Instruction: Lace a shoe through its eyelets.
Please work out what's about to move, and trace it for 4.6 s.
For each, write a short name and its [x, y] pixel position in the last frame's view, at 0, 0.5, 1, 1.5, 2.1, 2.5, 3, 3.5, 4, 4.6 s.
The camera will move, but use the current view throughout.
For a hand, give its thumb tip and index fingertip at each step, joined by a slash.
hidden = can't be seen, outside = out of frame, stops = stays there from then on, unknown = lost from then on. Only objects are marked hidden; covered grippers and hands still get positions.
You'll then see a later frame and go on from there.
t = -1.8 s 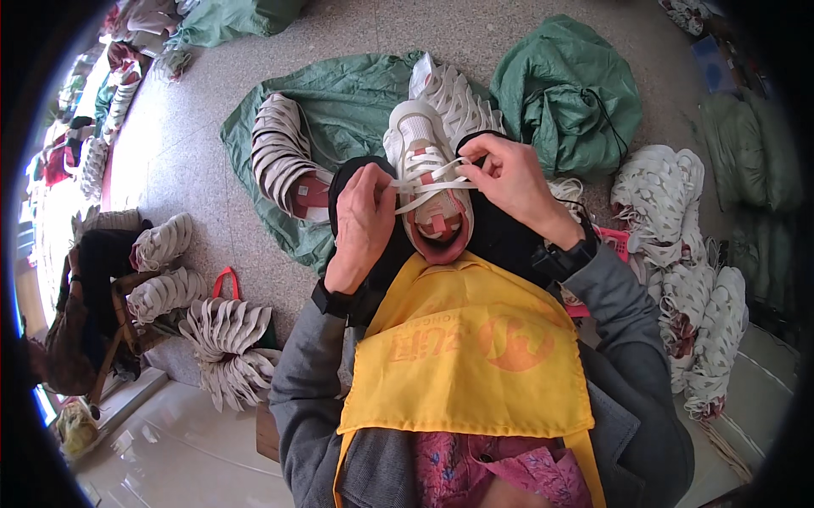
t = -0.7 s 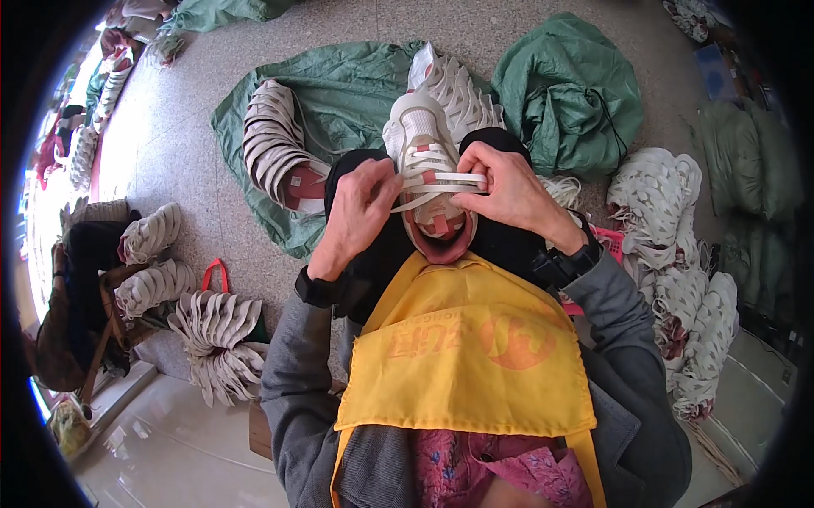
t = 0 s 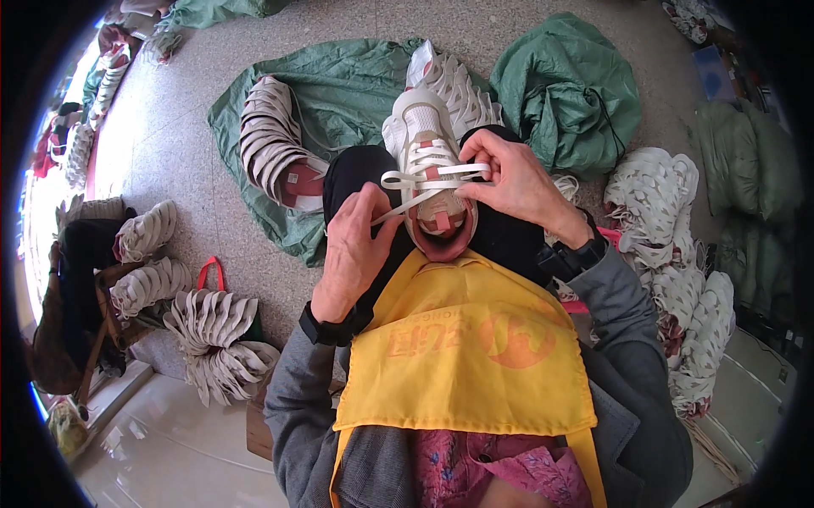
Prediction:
left hand: [398, 217]/[383, 207] [356, 216]/[350, 218] [402, 215]/[391, 210] [393, 209]/[385, 205] [344, 220]/[337, 218] [278, 236]/[270, 241] [249, 252]/[241, 254] [244, 224]/[235, 227] [355, 217]/[348, 225] [388, 209]/[382, 213]
right hand: [464, 191]/[472, 160] [456, 197]/[464, 167] [467, 172]/[471, 166] [481, 192]/[488, 183] [569, 192]/[571, 188] [592, 193]/[592, 189] [583, 187]/[585, 184] [562, 176]/[568, 178] [496, 193]/[492, 192] [469, 184]/[470, 178]

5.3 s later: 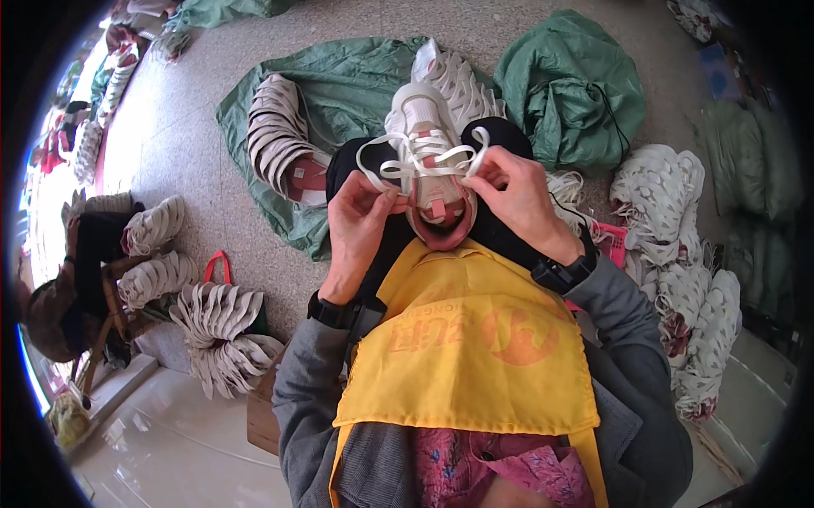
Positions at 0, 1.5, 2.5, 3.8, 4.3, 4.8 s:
white flat shoelace: [425, 164] [437, 156] [441, 148] [425, 145] [440, 162] [439, 161]
left hand: [392, 188]/[386, 190] [400, 180]/[397, 175] [412, 183]/[409, 171] [406, 180]/[393, 181] [410, 182]/[393, 180] [411, 166]/[386, 162]
right hand: [466, 176]/[480, 170] [477, 180]/[478, 170] [479, 185]/[472, 174] [419, 180]/[421, 172] [505, 224]/[512, 225] [480, 167]/[488, 162]

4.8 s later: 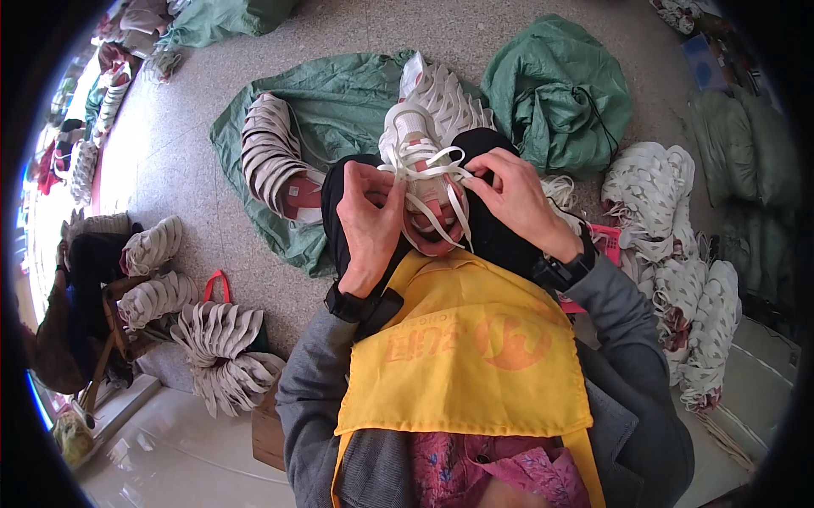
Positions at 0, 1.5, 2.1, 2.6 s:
left hand: [403, 180]/[378, 178] [376, 190]/[368, 202] [370, 194]/[359, 192] [435, 258]/[428, 242]
right hand: [470, 178]/[477, 172] [466, 213]/[470, 215] [459, 201]/[473, 194] [456, 184]/[467, 180]

